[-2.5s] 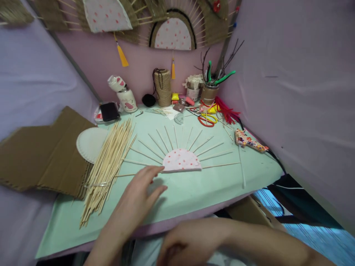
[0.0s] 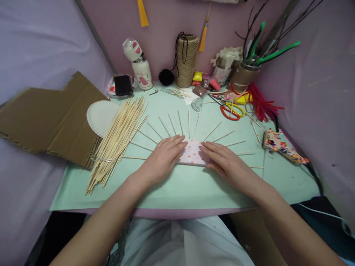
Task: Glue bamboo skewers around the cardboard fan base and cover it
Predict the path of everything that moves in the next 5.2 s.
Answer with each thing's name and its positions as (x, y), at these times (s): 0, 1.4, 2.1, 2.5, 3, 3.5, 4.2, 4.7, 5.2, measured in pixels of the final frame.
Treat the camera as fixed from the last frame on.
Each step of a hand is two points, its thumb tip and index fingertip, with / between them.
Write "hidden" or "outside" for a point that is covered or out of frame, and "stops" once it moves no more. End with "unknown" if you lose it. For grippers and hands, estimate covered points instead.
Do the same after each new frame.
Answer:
pink dotted semicircle fan base with skewer spokes: (191, 153) (198, 149) (190, 147) (193, 150) (184, 154) (180, 152) (179, 116) (178, 121) (174, 119)
left hand: (181, 154)/(187, 144) (195, 177)/(195, 145) (201, 186)/(194, 144) (203, 192)/(194, 147) (187, 185)/(181, 172) (179, 152)/(179, 147) (163, 119)/(162, 112) (162, 120)/(160, 115) (156, 118)/(155, 112)
right hand: (208, 163)/(200, 150) (203, 171)/(201, 140) (192, 189)/(194, 146) (193, 177)/(192, 147) (190, 163)/(185, 140) (186, 160)/(183, 137) (203, 115)/(198, 112) (199, 116)/(196, 116) (182, 132)/(186, 122)

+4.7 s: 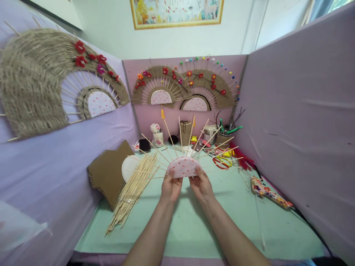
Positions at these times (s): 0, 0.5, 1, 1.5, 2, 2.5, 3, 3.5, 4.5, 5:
pink dotted semicircle fan base with skewer spokes: (184, 168) (181, 166) (181, 166) (183, 170) (182, 170) (184, 170) (181, 171) (180, 170) (175, 165) (179, 167)
left hand: (174, 168)/(173, 165) (170, 166)/(169, 163) (171, 167)/(169, 163) (177, 168)/(175, 165) (174, 168)/(172, 163) (176, 170)/(172, 163) (176, 169)/(174, 165) (172, 168)/(171, 165) (161, 167)/(163, 161) (161, 166)/(171, 160)
right hand: (196, 165)/(195, 165) (186, 174)/(188, 169) (192, 171)/(192, 173) (193, 170)/(194, 168) (192, 170)/(195, 168) (193, 169)/(196, 166) (192, 170)/(194, 167) (193, 169)/(194, 167) (185, 177)/(187, 168) (192, 168)/(192, 169)

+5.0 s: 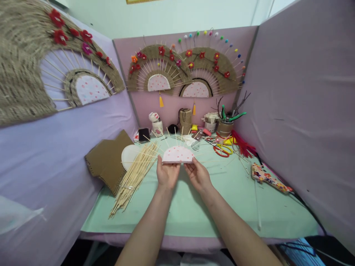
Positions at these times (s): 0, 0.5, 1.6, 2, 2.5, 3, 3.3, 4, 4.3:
pink dotted semicircle fan base with skewer spokes: (178, 155) (181, 155) (183, 158) (185, 154) (183, 155) (180, 155) stops
left hand: (159, 154)/(169, 149) (153, 155)/(172, 148) (173, 156)/(174, 155) (173, 155)/(177, 154) (174, 157)/(180, 155) (167, 154)/(173, 151) (163, 154)/(170, 147) stops
right hand: (191, 156)/(191, 157) (195, 155)/(191, 156) (196, 156)/(192, 156) (197, 155)/(195, 155) (196, 155)/(195, 155) (194, 157)/(192, 155) (195, 158)/(193, 157) (181, 169)/(187, 164) (186, 164)/(190, 160)

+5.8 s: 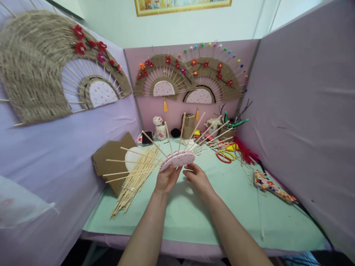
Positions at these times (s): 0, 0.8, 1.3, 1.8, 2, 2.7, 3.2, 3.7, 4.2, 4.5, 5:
pink dotted semicircle fan base with skewer spokes: (178, 160) (182, 157) (186, 167) (196, 182) (198, 184) (200, 186) (194, 188) stops
left hand: (173, 163)/(172, 155) (173, 159)/(179, 154) (176, 173)/(177, 167) (187, 185)/(187, 185) (188, 187)/(189, 187) (184, 191)/(186, 183) (156, 174)/(156, 161) (152, 168)/(153, 159) (141, 166)/(146, 162) (144, 166)/(147, 162) (154, 163)/(156, 155)
right hand: (183, 170)/(186, 164) (194, 160)/(192, 159) (199, 168)/(198, 170) (213, 191)/(210, 192) (206, 208)/(201, 204) (173, 234)/(168, 203) (200, 169)/(197, 164) (199, 174)/(196, 171) (197, 175)/(194, 173) stops

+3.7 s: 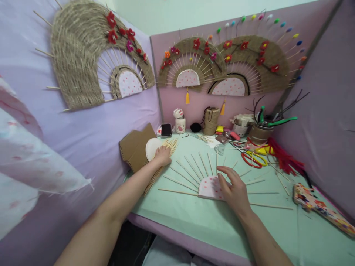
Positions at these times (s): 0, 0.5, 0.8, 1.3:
bundle of bamboo skewers: (160, 163) (151, 165) (151, 165) (151, 162)
left hand: (169, 159)/(170, 151) (159, 155)/(164, 152) (162, 157)/(165, 153) (171, 155)/(174, 147)

